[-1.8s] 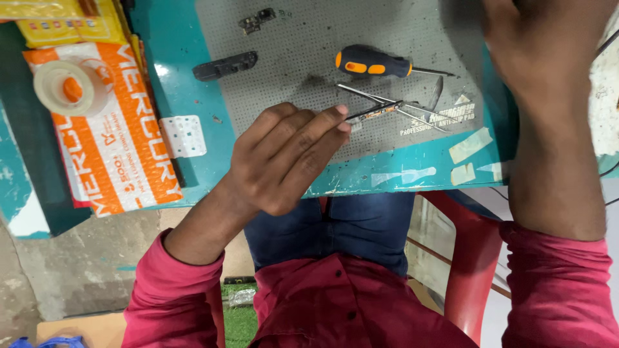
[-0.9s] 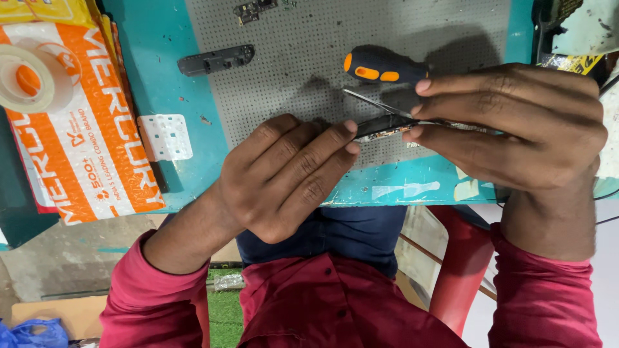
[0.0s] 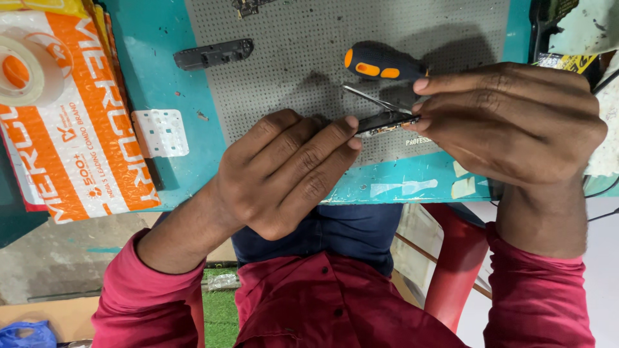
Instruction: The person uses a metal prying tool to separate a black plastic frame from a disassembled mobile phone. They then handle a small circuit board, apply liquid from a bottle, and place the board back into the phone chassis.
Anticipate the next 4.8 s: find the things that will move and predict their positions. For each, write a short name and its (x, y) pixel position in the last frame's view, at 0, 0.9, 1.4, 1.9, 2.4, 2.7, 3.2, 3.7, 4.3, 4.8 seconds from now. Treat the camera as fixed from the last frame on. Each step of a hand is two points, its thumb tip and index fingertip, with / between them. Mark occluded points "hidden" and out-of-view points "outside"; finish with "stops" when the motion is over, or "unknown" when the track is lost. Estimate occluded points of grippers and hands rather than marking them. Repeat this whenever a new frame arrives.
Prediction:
black disassembled mobile phone: (361, 126) (358, 126) (360, 127) (356, 128) (355, 129) (356, 130) (354, 132) (351, 133) (359, 131) (355, 130)
left hand: (341, 144)/(346, 133) (347, 143)/(351, 134) (343, 148)/(348, 137) (345, 149)/(349, 135) (337, 147)/(346, 138) (334, 146)/(346, 137) (335, 151)/(342, 141) (336, 151)/(345, 143) (343, 150)/(339, 144) (336, 146)/(346, 138)
right hand: (408, 125)/(421, 122) (404, 131)/(414, 127) (406, 135)/(413, 134) (384, 140)/(382, 145) (380, 140)/(378, 145) (378, 141)/(378, 144) (380, 146)/(383, 147) (383, 147)/(379, 144) (467, 72)/(430, 58) (501, 56)/(466, 45)

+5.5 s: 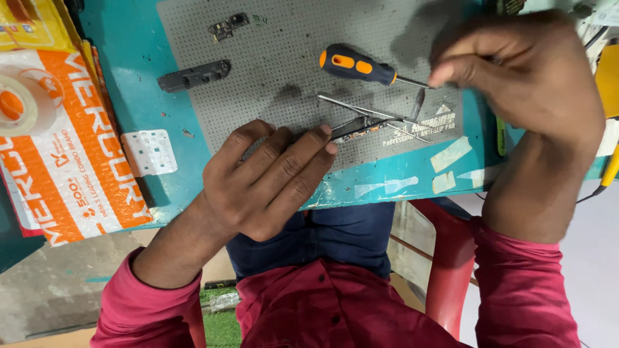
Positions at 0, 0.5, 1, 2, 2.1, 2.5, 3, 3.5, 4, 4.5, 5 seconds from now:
metal tweezers (prying tool): (371, 114) (396, 101) (569, 129) (495, 143) (493, 143) (493, 145) (492, 145) (480, 134) (479, 122) (472, 105) (476, 121)
left hand: (316, 150)/(325, 139) (317, 146)/(328, 139) (321, 149)/(326, 140) (327, 150)/(335, 140) stops
right hand: (434, 78)/(445, 68) (414, 109)/(426, 99) (492, 150)/(475, 135) (477, 161)/(465, 144) (478, 159)/(447, 147) (528, 157)/(494, 139) (503, 168)/(473, 142) (499, 145)/(467, 131) (463, 130)/(473, 113) (454, 117)/(457, 104) (450, 129)/(463, 120)

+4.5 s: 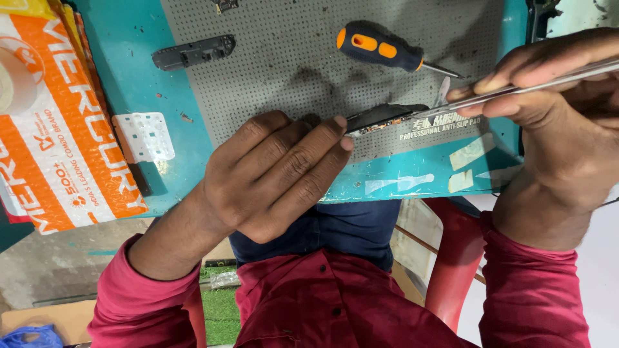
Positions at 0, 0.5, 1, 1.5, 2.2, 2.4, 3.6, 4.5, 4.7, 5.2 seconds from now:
metal tweezers (prying tool): (513, 92) (518, 111) (518, 125) (511, 151) (509, 148) (508, 146) (512, 131) (506, 124) (509, 124) (499, 141)
right hand: (487, 105)/(494, 90) (485, 120)/(500, 110) (489, 132)/(504, 118) (495, 161)/(506, 144) (480, 145)/(488, 134) (484, 145)/(489, 133) (496, 140)/(514, 121) (486, 136)/(504, 121) (464, 118)/(487, 114) (466, 144)/(488, 141)

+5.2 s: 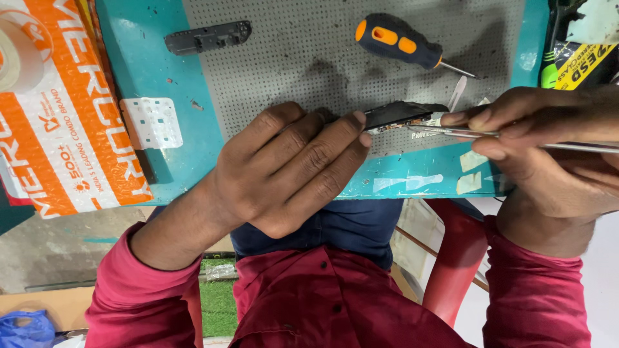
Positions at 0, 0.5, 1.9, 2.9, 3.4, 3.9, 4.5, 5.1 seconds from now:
black disassembled mobile phone: (368, 119) (367, 120) (368, 124) (368, 122) (365, 124) (359, 123) (352, 109) (350, 105)
metal tweezers (prying tool): (516, 138) (513, 141) (506, 127) (508, 149) (508, 147) (506, 176) (501, 204) (494, 213)
left hand: (348, 136)/(361, 131) (349, 135)/(359, 132) (349, 138)/(359, 135) (350, 137)/(359, 133) (346, 140)/(358, 134) (349, 133)/(356, 130) (346, 124)/(352, 118) (346, 129)/(353, 120)
right hand: (480, 141)/(504, 138) (479, 139)/(499, 136) (484, 128)/(498, 118) (469, 148)/(482, 141) (482, 150)/(502, 141) (497, 186)/(506, 182) (503, 209)/(498, 185) (498, 211)/(489, 172)

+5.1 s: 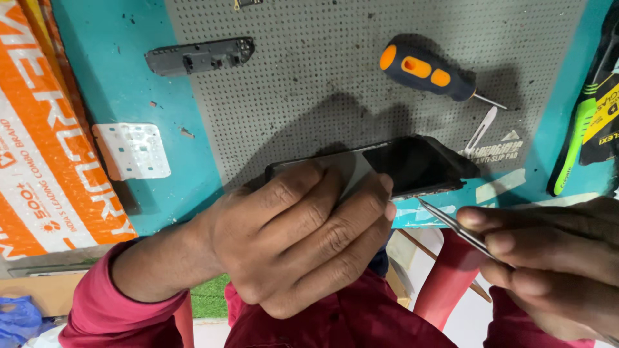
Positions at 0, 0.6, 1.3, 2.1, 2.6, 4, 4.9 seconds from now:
black disassembled mobile phone: (375, 174) (371, 174) (367, 174) (366, 176) (367, 178) (386, 189) (372, 182)
metal tweezers (prying tool): (508, 263) (514, 277) (517, 274) (515, 273) (515, 274) (528, 228) (522, 222)
left hand: (368, 200)/(379, 194) (372, 214)/(382, 199) (373, 205)/(380, 194) (375, 207)/(380, 199) (373, 204)/(378, 202) (363, 204)/(380, 201) (360, 202)/(377, 193)
right hand: (511, 259)/(507, 220) (528, 265)/(507, 226) (534, 269)/(518, 241) (541, 280)/(530, 251) (531, 279)/(533, 270) (485, 214)/(460, 205) (529, 234)/(507, 216)

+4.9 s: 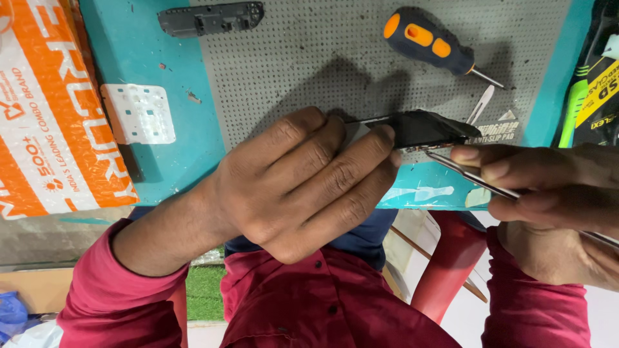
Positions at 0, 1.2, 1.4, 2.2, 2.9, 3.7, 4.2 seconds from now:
metal tweezers (prying tool): (522, 200) (511, 216) (513, 223) (514, 228) (514, 229) (514, 215) (527, 208)
left hand: (370, 155)/(388, 142) (374, 149)/(399, 129) (374, 152)/(397, 135) (381, 156)/(406, 136) (373, 151)/(402, 134) (374, 156)/(401, 138) (378, 145)/(402, 139)
right hand: (530, 212)/(509, 194) (515, 219)/(485, 194) (511, 234)/(485, 209) (523, 238)/(492, 201) (533, 234)/(496, 201) (510, 231)/(499, 212) (487, 228)/(477, 196)

